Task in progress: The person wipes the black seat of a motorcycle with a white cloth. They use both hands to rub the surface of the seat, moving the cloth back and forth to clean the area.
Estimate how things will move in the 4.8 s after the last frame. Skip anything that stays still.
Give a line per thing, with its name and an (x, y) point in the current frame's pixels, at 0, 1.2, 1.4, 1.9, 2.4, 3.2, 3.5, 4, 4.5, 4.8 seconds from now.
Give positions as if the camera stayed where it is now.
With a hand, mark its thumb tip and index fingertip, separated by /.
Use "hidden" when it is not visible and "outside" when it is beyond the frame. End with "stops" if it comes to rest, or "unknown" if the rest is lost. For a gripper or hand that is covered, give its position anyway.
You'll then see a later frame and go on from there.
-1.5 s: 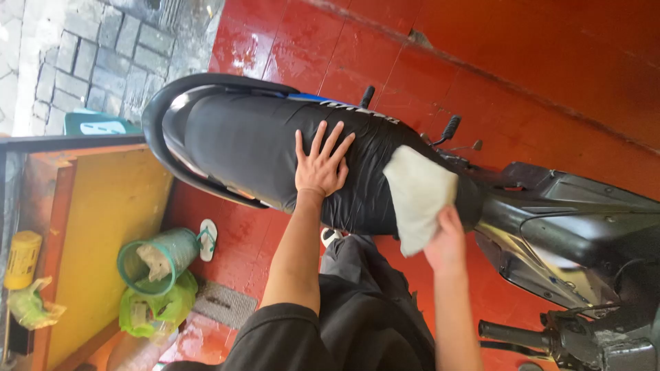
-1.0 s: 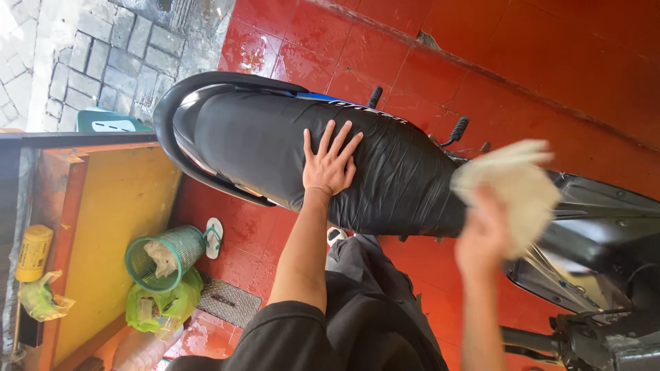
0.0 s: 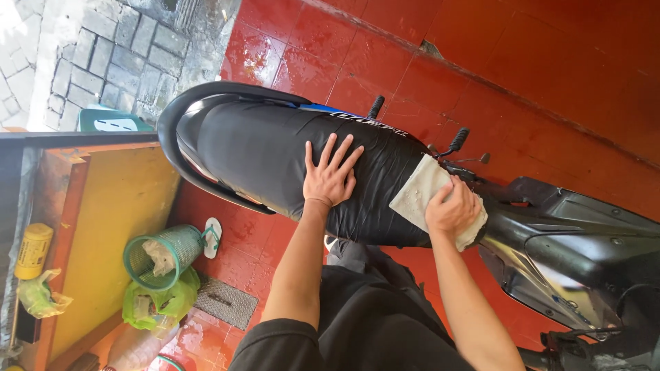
white cloth: (437, 200) (446, 204) (446, 203) (451, 208) (446, 211) (444, 208) (444, 209) (442, 215) (444, 219) (450, 222)
left hand: (351, 171)/(364, 147) (422, 194)/(431, 168) (420, 194)/(431, 167) (422, 196)/(434, 169) (418, 199)/(430, 172) (418, 197)/(431, 170) (418, 199)/(430, 172) (417, 203)/(430, 176) (416, 205)/(430, 179) (422, 207)/(425, 177)
right hand: (451, 185)/(450, 177) (452, 189)/(452, 180) (452, 188)/(454, 180) (455, 190)/(457, 182) (453, 205)/(480, 186) (482, 226)/(486, 215) (481, 229)/(486, 218) (477, 230)/(485, 221) (483, 234)/(484, 225) (496, 243)/(500, 233)

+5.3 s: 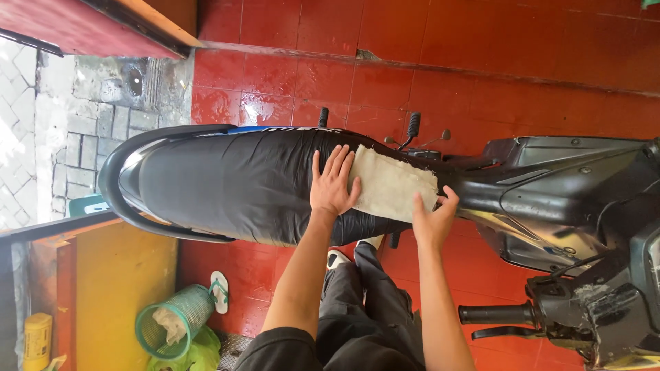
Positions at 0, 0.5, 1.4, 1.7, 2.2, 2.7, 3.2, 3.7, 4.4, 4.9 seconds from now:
right hand: (416, 196)/(446, 187) (414, 215)/(439, 202) (421, 172)/(417, 164) (420, 170)/(417, 163) (419, 169)/(415, 163) (417, 171)/(414, 167) (416, 173)/(415, 168) (415, 172)/(414, 167) (417, 170)/(416, 165) (420, 169)/(418, 161)

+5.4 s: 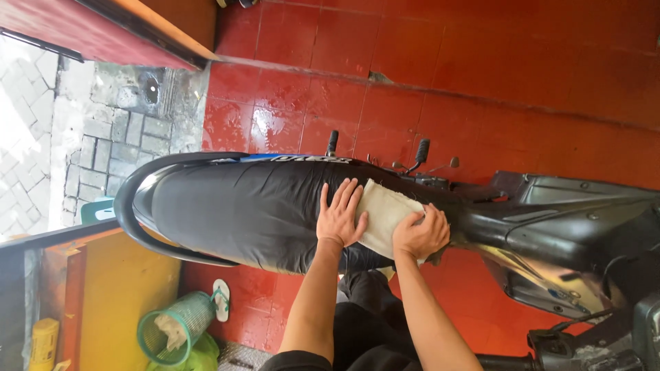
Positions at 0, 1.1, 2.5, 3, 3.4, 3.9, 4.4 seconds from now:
white cloth: (393, 220) (399, 232) (412, 232) (414, 218) (416, 215) (417, 215) (413, 219)
right hand: (424, 215)/(422, 208) (425, 257)/(440, 266) (457, 207)/(487, 200) (430, 190)/(432, 192) (434, 192)/(433, 194) (434, 191)/(432, 196) (432, 195)/(433, 200)

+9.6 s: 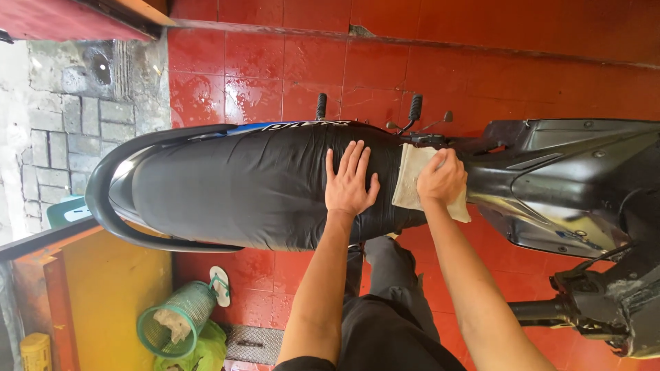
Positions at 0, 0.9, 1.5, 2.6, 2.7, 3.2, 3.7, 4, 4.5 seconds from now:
white cloth: (428, 180) (431, 185) (445, 200) (442, 200) stops
right hand: (445, 150)/(442, 159) (443, 157)/(445, 164) (456, 212)/(473, 202) (460, 182)/(497, 162) (448, 169)/(465, 153) (449, 173)/(443, 169) stops

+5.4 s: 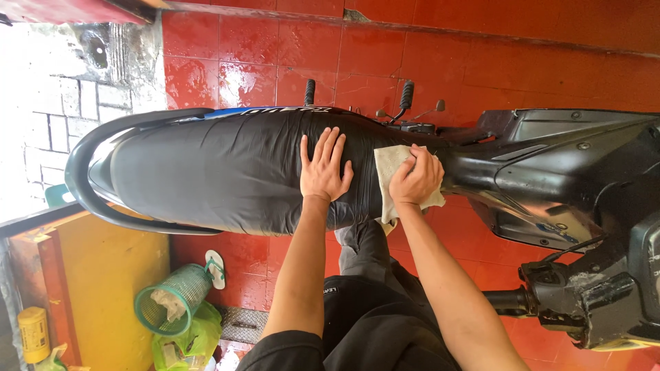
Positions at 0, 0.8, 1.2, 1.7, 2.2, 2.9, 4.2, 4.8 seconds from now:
white cloth: (406, 179) (405, 181) (408, 176) (408, 171) (407, 171) (402, 174) (407, 154) (404, 161)
left hand: (349, 162)/(344, 135) (348, 165)/(343, 137) (352, 163)/(347, 135) (352, 158)/(346, 130) (351, 158)/(345, 130) (398, 204)/(392, 148) (393, 193)/(389, 135) (391, 201)/(387, 141)
right hand: (414, 157)/(410, 153) (421, 156)/(439, 140) (392, 165)/(445, 168) (400, 156)/(444, 162) (392, 154)/(445, 162) (412, 167)/(452, 195) (412, 141)/(422, 172) (408, 150)/(423, 174)

